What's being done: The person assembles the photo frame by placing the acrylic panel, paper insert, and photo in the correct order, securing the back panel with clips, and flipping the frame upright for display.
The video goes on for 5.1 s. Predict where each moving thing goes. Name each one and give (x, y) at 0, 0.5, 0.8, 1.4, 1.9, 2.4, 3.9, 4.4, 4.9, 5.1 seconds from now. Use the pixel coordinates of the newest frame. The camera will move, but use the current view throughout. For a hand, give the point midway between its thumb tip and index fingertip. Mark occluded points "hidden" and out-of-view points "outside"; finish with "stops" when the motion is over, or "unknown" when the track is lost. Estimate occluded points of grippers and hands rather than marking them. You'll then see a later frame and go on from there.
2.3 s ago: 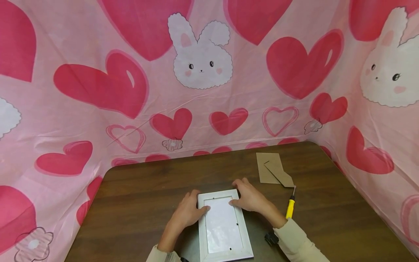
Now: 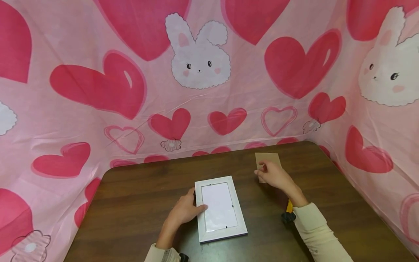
brown back panel with stand: (269, 167) (269, 168) (269, 168) (262, 168) (247, 164) (227, 173) (212, 178) (213, 184) (215, 190) (215, 192)
left hand: (201, 198) (200, 199) (200, 201) (198, 192) (206, 180) (213, 179) (202, 176) (201, 181) (202, 187) (202, 188)
right hand: (258, 169) (275, 169) (275, 173) (268, 171) (255, 167) (236, 176) (223, 180) (223, 187) (225, 195) (226, 199)

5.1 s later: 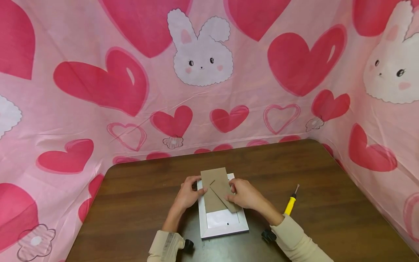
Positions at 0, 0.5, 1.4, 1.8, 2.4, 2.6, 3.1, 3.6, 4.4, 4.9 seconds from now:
brown back panel with stand: (217, 190) (218, 193) (218, 195) (218, 195) (218, 195) (218, 197) (216, 201) (218, 204) (219, 204) (221, 207)
right hand: (228, 197) (229, 200) (228, 199) (228, 198) (228, 196) (228, 199) (227, 202) (228, 201) (230, 205) (230, 211)

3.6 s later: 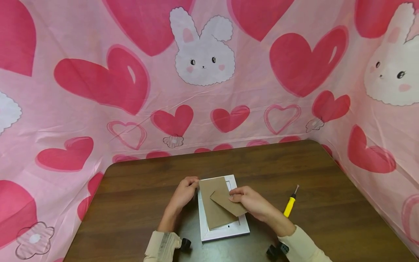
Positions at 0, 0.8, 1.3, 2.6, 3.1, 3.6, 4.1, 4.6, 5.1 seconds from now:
brown back panel with stand: (218, 203) (219, 203) (221, 207) (223, 207) stops
left hand: (199, 184) (204, 189) (205, 192) (207, 192) (210, 190) (208, 191) stops
right hand: (228, 200) (230, 204) (230, 210) stops

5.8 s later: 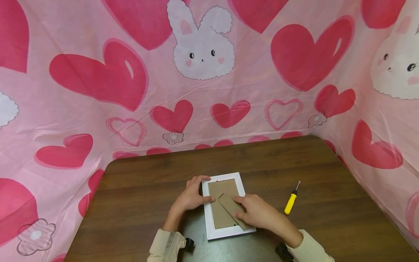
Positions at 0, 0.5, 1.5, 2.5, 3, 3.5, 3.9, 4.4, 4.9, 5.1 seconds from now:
yellow-handled screwdriver: (293, 197) (293, 197) (293, 197) (292, 197) (287, 196) (272, 190) (252, 183) (242, 176) (230, 171) (225, 167)
left hand: (212, 191) (212, 191) (213, 191) (216, 193) (216, 194) (216, 194) (217, 195) (218, 201) (218, 200) unknown
right hand: (234, 209) (238, 207) (255, 199) (294, 206) (290, 204) (275, 198) (254, 188) (239, 180) (228, 175) (224, 170)

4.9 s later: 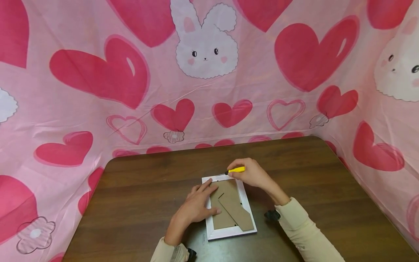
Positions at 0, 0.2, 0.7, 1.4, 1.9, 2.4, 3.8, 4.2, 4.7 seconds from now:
yellow-handled screwdriver: (231, 171) (226, 167) (227, 163) (223, 161) (215, 161) (214, 158) (222, 169) (224, 178) (223, 175)
right hand: (229, 175) (225, 170) (225, 164) (221, 160) (212, 161) (210, 156) (216, 174) (224, 180) (220, 177)

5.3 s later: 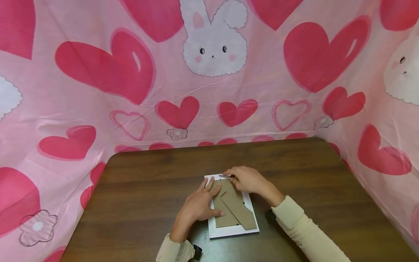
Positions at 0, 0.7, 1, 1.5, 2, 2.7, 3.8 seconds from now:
left hand: (223, 201) (223, 201) (223, 201) (223, 200) (223, 200) (223, 201) (213, 193)

